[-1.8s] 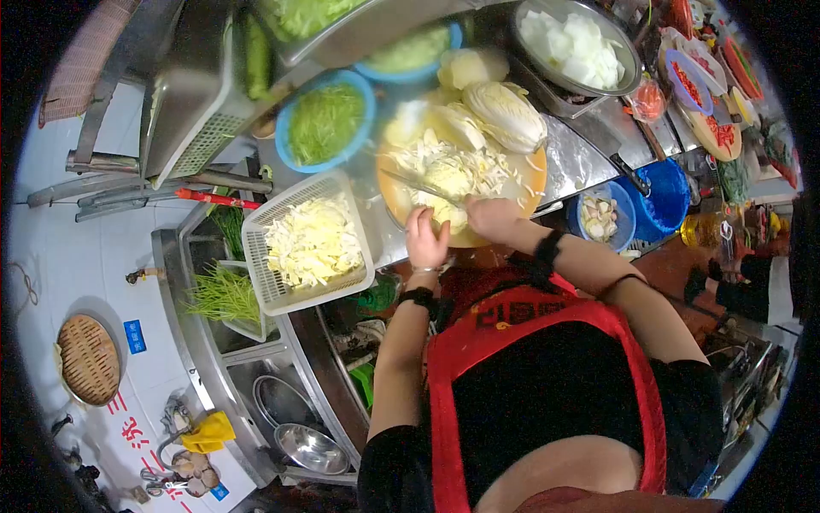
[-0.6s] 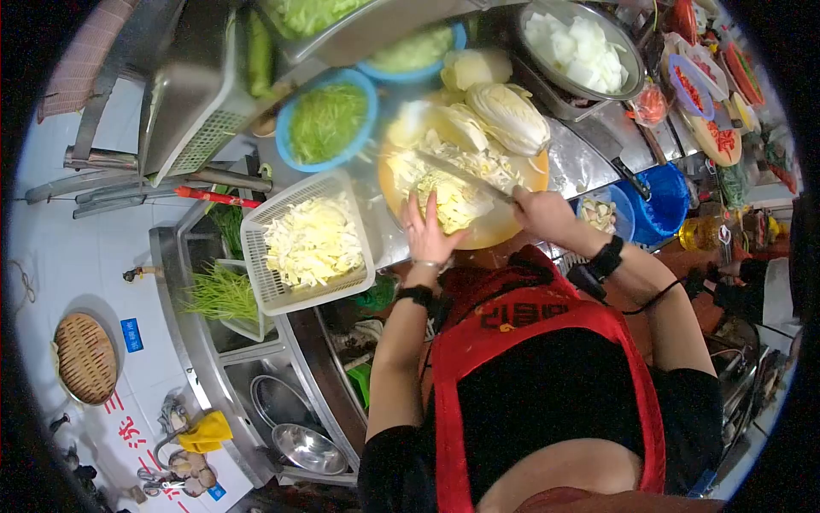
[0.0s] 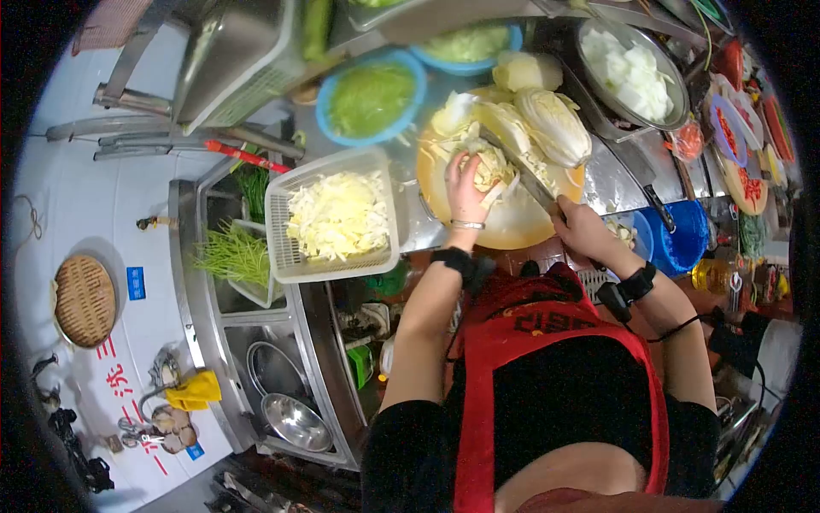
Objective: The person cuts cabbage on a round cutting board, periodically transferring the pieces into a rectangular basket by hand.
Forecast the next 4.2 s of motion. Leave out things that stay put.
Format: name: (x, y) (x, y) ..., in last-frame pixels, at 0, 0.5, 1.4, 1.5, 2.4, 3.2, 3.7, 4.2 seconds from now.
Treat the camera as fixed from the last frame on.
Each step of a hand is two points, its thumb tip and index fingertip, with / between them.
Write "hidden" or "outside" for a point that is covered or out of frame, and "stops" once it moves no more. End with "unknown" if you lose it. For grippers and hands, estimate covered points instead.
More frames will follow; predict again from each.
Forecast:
kitchen knife: (528, 180) (452, 196) (541, 215) (536, 217) (514, 226) (543, 186) stops
napa cabbage half: (505, 127) (505, 127) (505, 127) (505, 127) (518, 131) (480, 192) stops
bunch of shredded cabbage: (484, 168) (350, 201) hidden hidden hidden hidden hidden hidden
bunch of shredded cabbage: hidden (494, 159) (525, 170) (514, 169) hidden hidden hidden hidden
left hand: (497, 183)/(477, 157) (351, 198)/(329, 181) (529, 178)/(514, 161) (518, 177)/(505, 162) (506, 130)/(524, 104) (473, 170)/(464, 149) (461, 143)/(458, 108) (505, 146)/(502, 132)
right hand: (556, 220)/(559, 209) (487, 223)/(489, 208) (549, 258)/(548, 246) (546, 259)/(544, 243) (562, 256)/(551, 236) (570, 234)/(576, 228) stops

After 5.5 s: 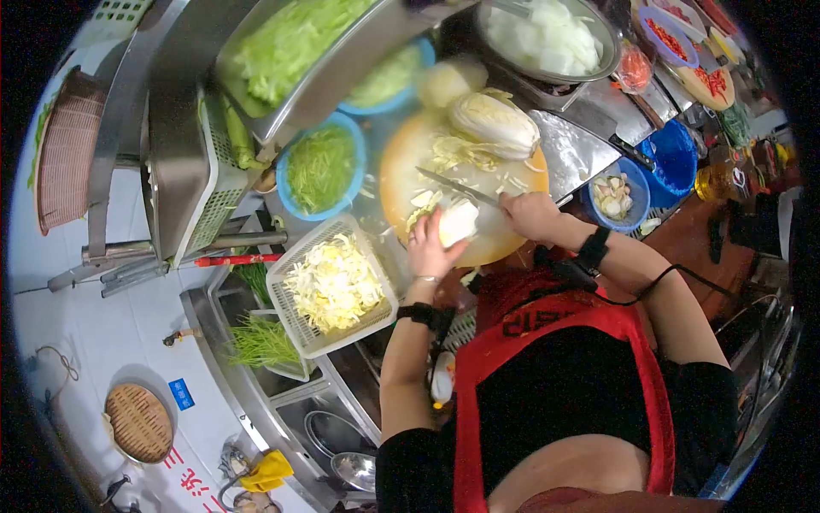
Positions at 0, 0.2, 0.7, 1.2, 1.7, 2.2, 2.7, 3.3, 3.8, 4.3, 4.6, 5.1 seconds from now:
kitchen knife: (461, 187) (466, 189) (466, 185) (439, 196) (438, 196) (443, 191) (437, 192) (439, 190) (431, 195) (430, 203) (427, 207) (425, 215)
left hand: (457, 239)/(436, 209) (430, 219)/(427, 210) (441, 232)/(433, 222) (454, 238)/(441, 229) (455, 240)/(442, 226) (453, 239)/(441, 223) (454, 234)/(442, 224) (449, 231)/(440, 222) (449, 235)/(441, 225) (447, 234)/(437, 226) (446, 237)/(439, 228) (446, 241)/(435, 236)
right hand: (507, 213)/(510, 204) (509, 217)/(512, 207) (513, 216)/(516, 206) (494, 219)/(494, 208) (490, 211)/(491, 201) (491, 209)/(493, 197) (485, 213)/(486, 204) (485, 211)/(489, 201) (480, 218)/(483, 210) (476, 218)/(481, 210) (475, 224)/(482, 217) (475, 230)/(480, 221)

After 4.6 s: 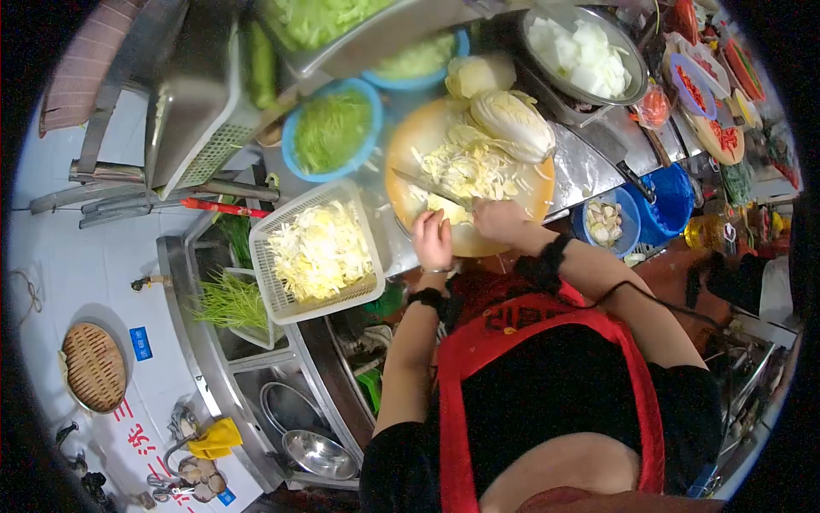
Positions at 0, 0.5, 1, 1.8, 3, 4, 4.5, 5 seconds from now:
kitchen knife: (433, 189) (430, 196) (437, 192) (506, 176) (347, 218) (514, 193) (506, 205) (422, 216)
bunch of shredded cabbage: hidden (466, 176) (466, 176) (468, 183) (318, 244) hidden hidden hidden
bunch of shredded cabbage: hidden hidden hidden hidden (470, 175) (495, 193) (496, 170) (362, 184)
left hand: (446, 222)/(440, 212) (444, 226)/(434, 219) (442, 232)/(433, 228) (483, 197)/(448, 170) (312, 241)/(292, 235) (491, 233)/(477, 187) (501, 187)/(481, 161) (392, 192)/(372, 179)
right hand: (477, 215)/(485, 210) (476, 220)/(482, 213) (488, 217)/(490, 209) (543, 210)/(548, 205) (399, 243)/(403, 232) (544, 237)/(548, 227) (519, 236)/(515, 230) (441, 247)/(436, 237)

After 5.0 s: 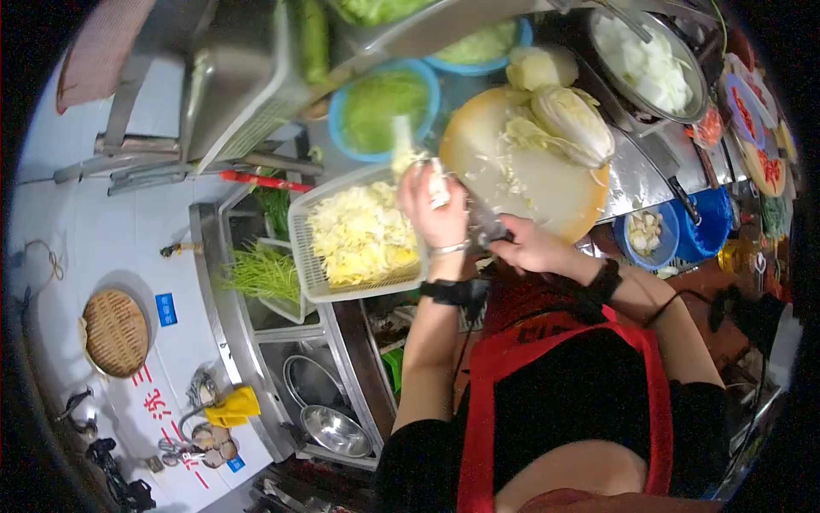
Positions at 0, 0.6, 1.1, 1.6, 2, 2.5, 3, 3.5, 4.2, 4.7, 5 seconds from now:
kitchen knife: (477, 212) (558, 142) (610, 152) (565, 167) (535, 163) (504, 156) (515, 175) (585, 171) (565, 184) (617, 172) (685, 177)
whole napa cabbage: (571, 124) (571, 124) (565, 133) (511, 174) (509, 175) (500, 173) hidden hidden hidden hidden hidden
napa cabbage half: hidden hidden hidden hidden hidden hidden (507, 183) (511, 207) (536, 192) (530, 203) (555, 188)
left hand: (449, 184)/(430, 168) (498, 181)/(500, 175) (572, 136)/(526, 132) (509, 182)/(480, 172) (507, 178)/(480, 167) (508, 184)/(482, 173) (516, 187)/(482, 175) (497, 229)/(506, 198) (532, 212)/(531, 184) (510, 189)/(503, 163) (568, 186)/(575, 164)
right hand: (494, 246)/(489, 234) (580, 200)/(588, 193) (635, 210)/(639, 204) (600, 219)/(605, 211) (580, 206)/(587, 202) (545, 193)/(550, 189) (556, 220)/(558, 209) (622, 204)/(621, 193) (596, 232)/(597, 225) (635, 222)/(642, 218) (685, 238)/(689, 236)

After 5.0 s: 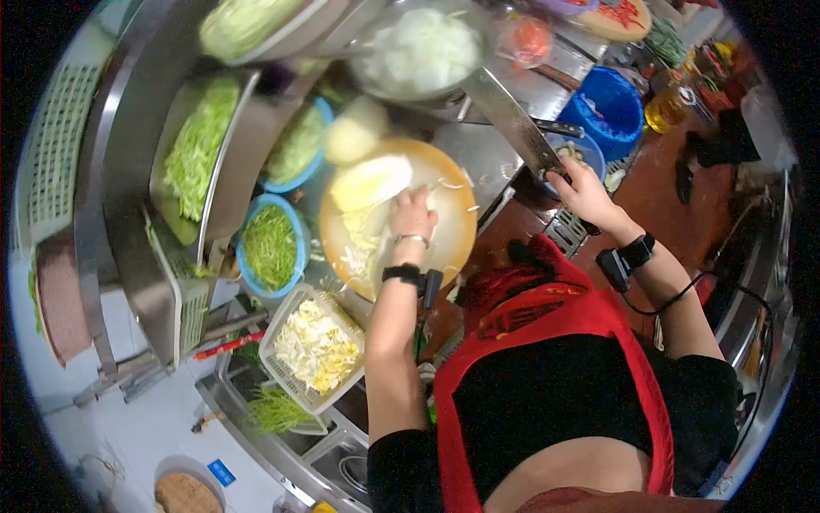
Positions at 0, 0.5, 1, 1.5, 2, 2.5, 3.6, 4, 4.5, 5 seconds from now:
kitchen knife: (512, 122) (534, 132) (396, 221) (398, 219) (387, 225) (378, 233) (373, 241) stops
napa cabbage half: (407, 231) (404, 253) (405, 252) (399, 254) (398, 259) (396, 260) (394, 268) stops
left hand: (431, 211)/(425, 189) (497, 213)/(479, 193) (423, 265)/(389, 254) (412, 270)/(381, 247) (416, 269)/(379, 260) (415, 267)/(383, 264) (415, 283)/(390, 276) (407, 275)/(386, 269) (403, 274)/(385, 268) (397, 276)/(381, 270)
right hand: (552, 175)/(559, 167) (578, 183)/(581, 173) (450, 232)/(446, 224) (451, 227)/(446, 217) (443, 231)/(436, 223) (431, 235)/(427, 226) (424, 244)/(423, 233) (418, 241)/(419, 230) (411, 244)/(417, 235) (410, 245)/(413, 234)

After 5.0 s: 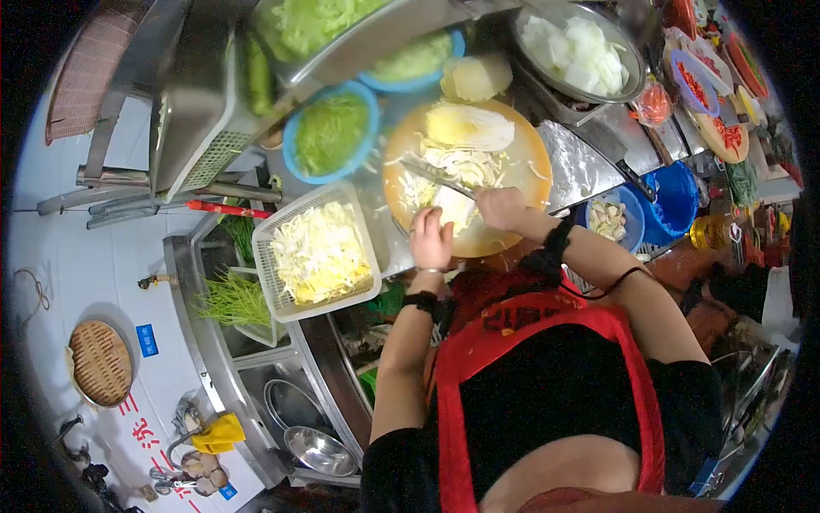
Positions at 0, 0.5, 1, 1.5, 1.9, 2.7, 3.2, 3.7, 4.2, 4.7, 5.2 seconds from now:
kitchen knife: (439, 177) (442, 176) (435, 185) (435, 187) (429, 189) (422, 213) (515, 180) (509, 197) (356, 220) (526, 181) (517, 191)
napa cabbage half: (452, 209) (453, 206) (448, 213) (447, 212) (446, 214) (437, 227) hidden hidden hidden hidden hidden
bunch of shredded cabbage: (464, 167) (464, 167) (464, 167) (464, 167) (464, 167) (464, 167) (460, 184) (464, 168) (304, 246) hidden hidden
bunch of shredded cabbage: hidden hidden hidden hidden hidden hidden hidden hidden (441, 174) (456, 168) (471, 183)
left hand: (449, 223)/(438, 209) (450, 217)/(437, 204) (446, 229)/(438, 212) (444, 227)/(432, 217) (440, 232)/(433, 225) (433, 249)/(423, 241) (480, 203)/(441, 176) (484, 181)/(459, 157) (340, 244)/(310, 232) (441, 166)/(416, 144) (482, 203)/(452, 176)
right hand: (477, 202)/(483, 194) (494, 202)/(491, 193) (477, 210)/(484, 202) (476, 206)/(480, 200) (472, 212)/(481, 206) (467, 231)/(471, 225) (555, 207)/(559, 197) (528, 225)/(536, 217) (411, 242)/(408, 228) (562, 225)/(567, 216) (546, 233)/(548, 223)

